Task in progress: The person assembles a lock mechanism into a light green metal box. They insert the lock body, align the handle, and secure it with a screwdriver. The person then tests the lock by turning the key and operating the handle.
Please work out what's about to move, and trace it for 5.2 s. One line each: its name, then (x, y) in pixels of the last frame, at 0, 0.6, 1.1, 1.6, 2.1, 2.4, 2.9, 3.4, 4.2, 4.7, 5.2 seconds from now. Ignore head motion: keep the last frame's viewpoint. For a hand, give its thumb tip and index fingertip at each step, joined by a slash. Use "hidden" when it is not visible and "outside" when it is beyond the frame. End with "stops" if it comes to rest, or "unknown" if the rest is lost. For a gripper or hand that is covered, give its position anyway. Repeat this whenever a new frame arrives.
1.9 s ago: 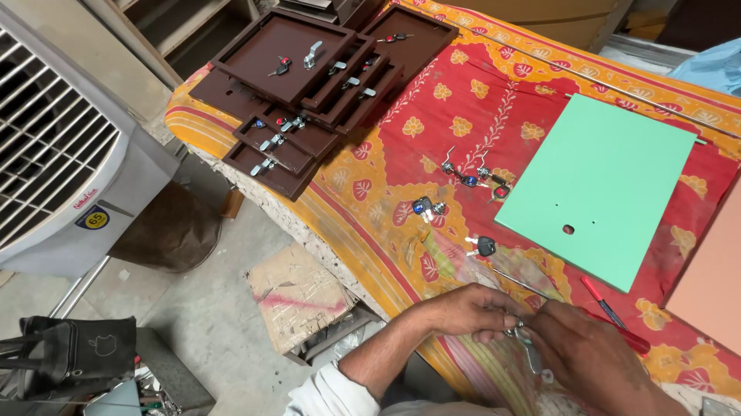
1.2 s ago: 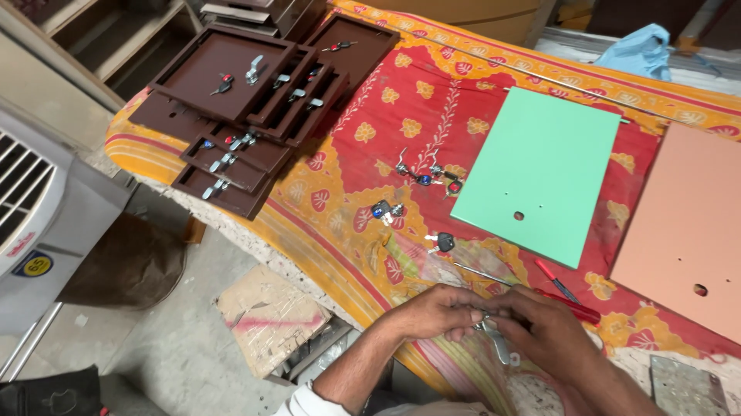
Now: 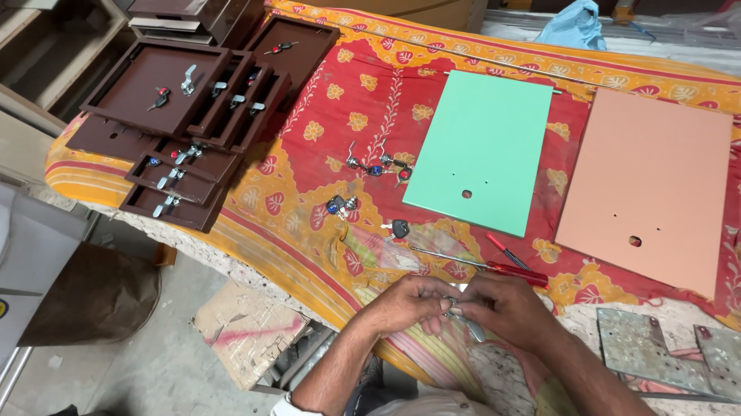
silver cam lock with latch arm: (456, 311) (460, 312) (440, 298) (386, 299) (346, 247) (344, 244) (355, 251) (360, 255) hidden hidden hidden
red-handled screwdriver: (484, 266) (484, 266) (484, 266) (484, 266) (480, 270) (432, 271) (426, 275) (424, 276) (413, 280) (417, 280) (420, 280)
left hand: (446, 304)/(459, 299) (451, 306)/(464, 297) (433, 293)/(445, 287) (382, 300)/(394, 293) (343, 237)/(348, 235) (335, 209)/(348, 236) (348, 212)/(361, 241) (362, 210)/(368, 249) (378, 214)/(373, 246) (375, 212)/(370, 239) (371, 216)/(375, 228)
right hand: (462, 311)/(461, 298) (469, 311)/(466, 304) (447, 299)/(448, 293) (393, 298)/(394, 294) (478, 278)/(490, 259) (431, 292)/(435, 265) (435, 296)/(435, 270) (453, 306)/(428, 271) (451, 308)/(426, 280) unknown

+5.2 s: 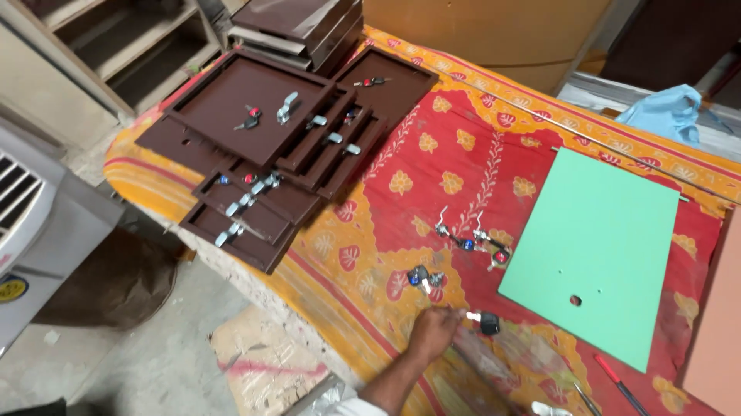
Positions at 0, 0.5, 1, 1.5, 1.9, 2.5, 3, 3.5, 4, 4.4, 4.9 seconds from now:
silver cam lock with latch arm: hidden (417, 371) (407, 344) (439, 349) (454, 356) (416, 265) (377, 230) (388, 229) (392, 232) stops
black and red key bunch: (487, 322) (487, 322) (452, 371) (453, 383) (473, 378) (425, 295) (399, 250) (403, 250) (399, 256) stops
red-handled screwdriver: (498, 393) outside stops
left hand: (462, 309)/(459, 321) (417, 366)/(415, 358) (401, 320)/(418, 333) (448, 349)/(460, 337) (471, 374)/(477, 367) (436, 274)/(426, 267) (390, 235)/(383, 237) (397, 234)/(392, 238) (397, 235)/(396, 237) (396, 239)/(397, 242) (400, 241)/(397, 235)
right hand: outside/(560, 381) (523, 372)/(525, 354) (454, 369)/(455, 368) (455, 372)/(448, 363) (471, 402)/(473, 385) outside outside outside outside outside outside

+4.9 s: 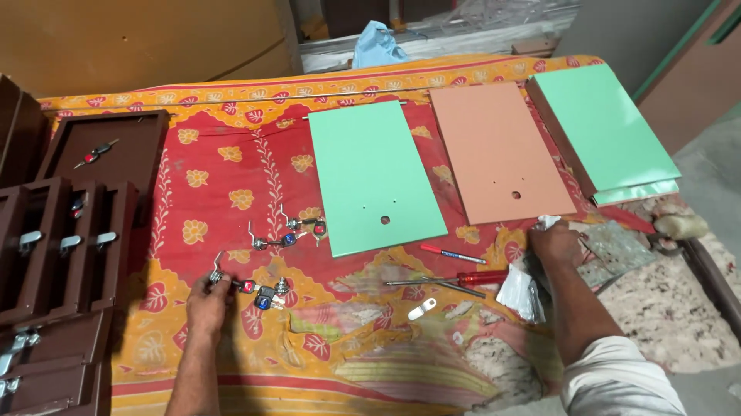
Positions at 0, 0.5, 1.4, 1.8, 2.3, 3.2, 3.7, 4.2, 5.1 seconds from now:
silver lock cylinder: (281, 288) (281, 288) (281, 288) (281, 288) (281, 288) (306, 296) (348, 311) (380, 316) (388, 326)
small white plastic packet: (548, 223) (547, 260) (571, 291) (666, 266) (677, 264) hidden hidden hidden hidden
small white plastic packet: (550, 224) (549, 263) (572, 292) (667, 267) (679, 264) hidden hidden hidden hidden
pile of white plastic packets: (521, 294) (520, 282) (558, 301) (663, 269) (678, 268) hidden hidden hidden hidden
left hand: (227, 276)/(222, 273) (227, 275)/(222, 272) (229, 274)/(226, 273) (233, 277)/(224, 272) (361, 309)/(351, 306) (315, 301)/(298, 291) (355, 320)/(339, 303) (391, 322)/(372, 305) (401, 333)/(393, 323)
right hand: (532, 228)/(559, 225) (536, 273)/(559, 264) (564, 300)/(585, 279) (639, 280)/(662, 257) (490, 261)/(482, 253) (388, 299)/(385, 291) (345, 302)/(352, 306) (384, 305)/(382, 302) (400, 319)/(388, 315)

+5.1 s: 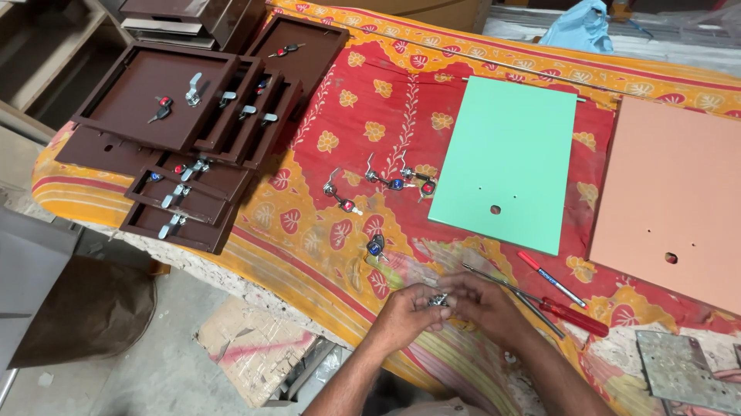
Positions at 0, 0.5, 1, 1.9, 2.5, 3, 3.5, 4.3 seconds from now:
silver lock cylinder: (439, 300) (441, 340) (439, 335) (435, 325) (432, 322) (418, 320) (426, 326) (440, 336)
flat silver latch arm: (507, 309) (507, 309) (507, 309) (467, 319) (451, 317) (435, 318) (442, 329) (454, 349)
left hand: (446, 310)/(444, 299) (443, 346)/(445, 344) (457, 370)/(459, 375) (440, 336)/(446, 315) (437, 335)/(443, 306) (420, 328)/(421, 313) (238, 353)/(244, 341) (431, 329)/(440, 321)
right hand: (451, 298)/(443, 289) (453, 343)/(447, 332) (489, 380)/(480, 363) (485, 315)/(479, 318) (473, 322)/(471, 331) (457, 321)/(458, 334) (498, 311)/(486, 306) (451, 332)/(441, 322)

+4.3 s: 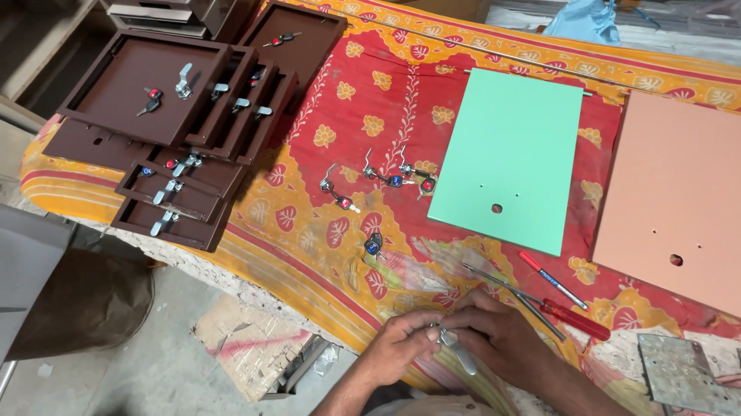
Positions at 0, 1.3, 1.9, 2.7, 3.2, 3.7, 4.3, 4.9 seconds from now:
red-handled screwdriver: (537, 302) (537, 302) (537, 302) (537, 302) (537, 302) (537, 302) (529, 341) (497, 337)
silver lock cylinder: (443, 335) (447, 351) (448, 356) (448, 355) (440, 335) (425, 317) (413, 270) (417, 278)
flat silver latch arm: (461, 355) (461, 379) (465, 380) (461, 375) (456, 353) (446, 325) (417, 289) (416, 295)
left hand: (436, 331)/(444, 322) (441, 349)/(452, 340) (442, 353)/(454, 345) (441, 349)/(453, 339) (437, 337)/(447, 327) (432, 322)/(437, 310) (412, 242)/(419, 265) (414, 242)/(421, 272)
right hand: (457, 336)/(446, 325) (458, 359)/(456, 349) (456, 358)/(460, 350) (460, 357)/(454, 347) (454, 340)/(449, 332) (491, 326)/(485, 315) (560, 371)/(559, 343) (525, 367)/(522, 337)

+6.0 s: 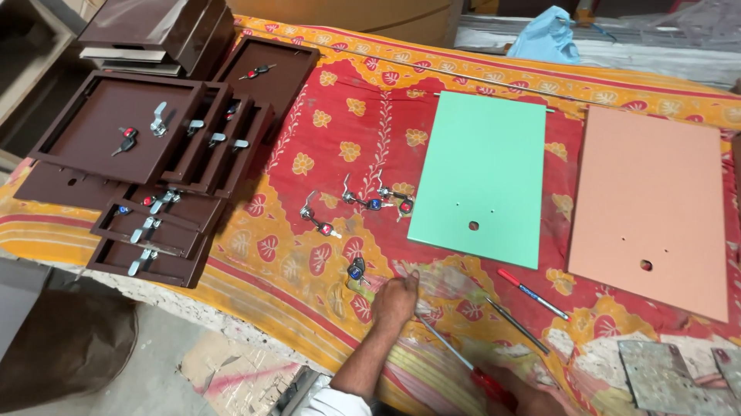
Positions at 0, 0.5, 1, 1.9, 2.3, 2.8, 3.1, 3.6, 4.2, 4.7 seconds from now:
red-handled screwdriver: (469, 366) hidden hidden (508, 321) stops
silver lock cylinder: hidden hidden hidden (393, 365) (317, 339) (340, 279) (378, 288) (445, 311) (462, 303) (405, 320)
flat silver latch arm: hidden hidden hidden (383, 341) (301, 321) (317, 264) (356, 269) (430, 298) (440, 298) (398, 302)
black key bunch with blue and red logos: (357, 269) (357, 269) (357, 269) (357, 269) (360, 265) (385, 283) (432, 287) (459, 313) (472, 306) (436, 340)
left hand: (414, 271)/(411, 297) (406, 262)/(403, 286) (394, 271)/(395, 289) (391, 351)/(401, 351) (308, 322)/(323, 321) (326, 265)/(340, 262) (366, 269)/(380, 267) (442, 299)/(453, 291) (462, 302)/(466, 282) (415, 338)/(421, 314)

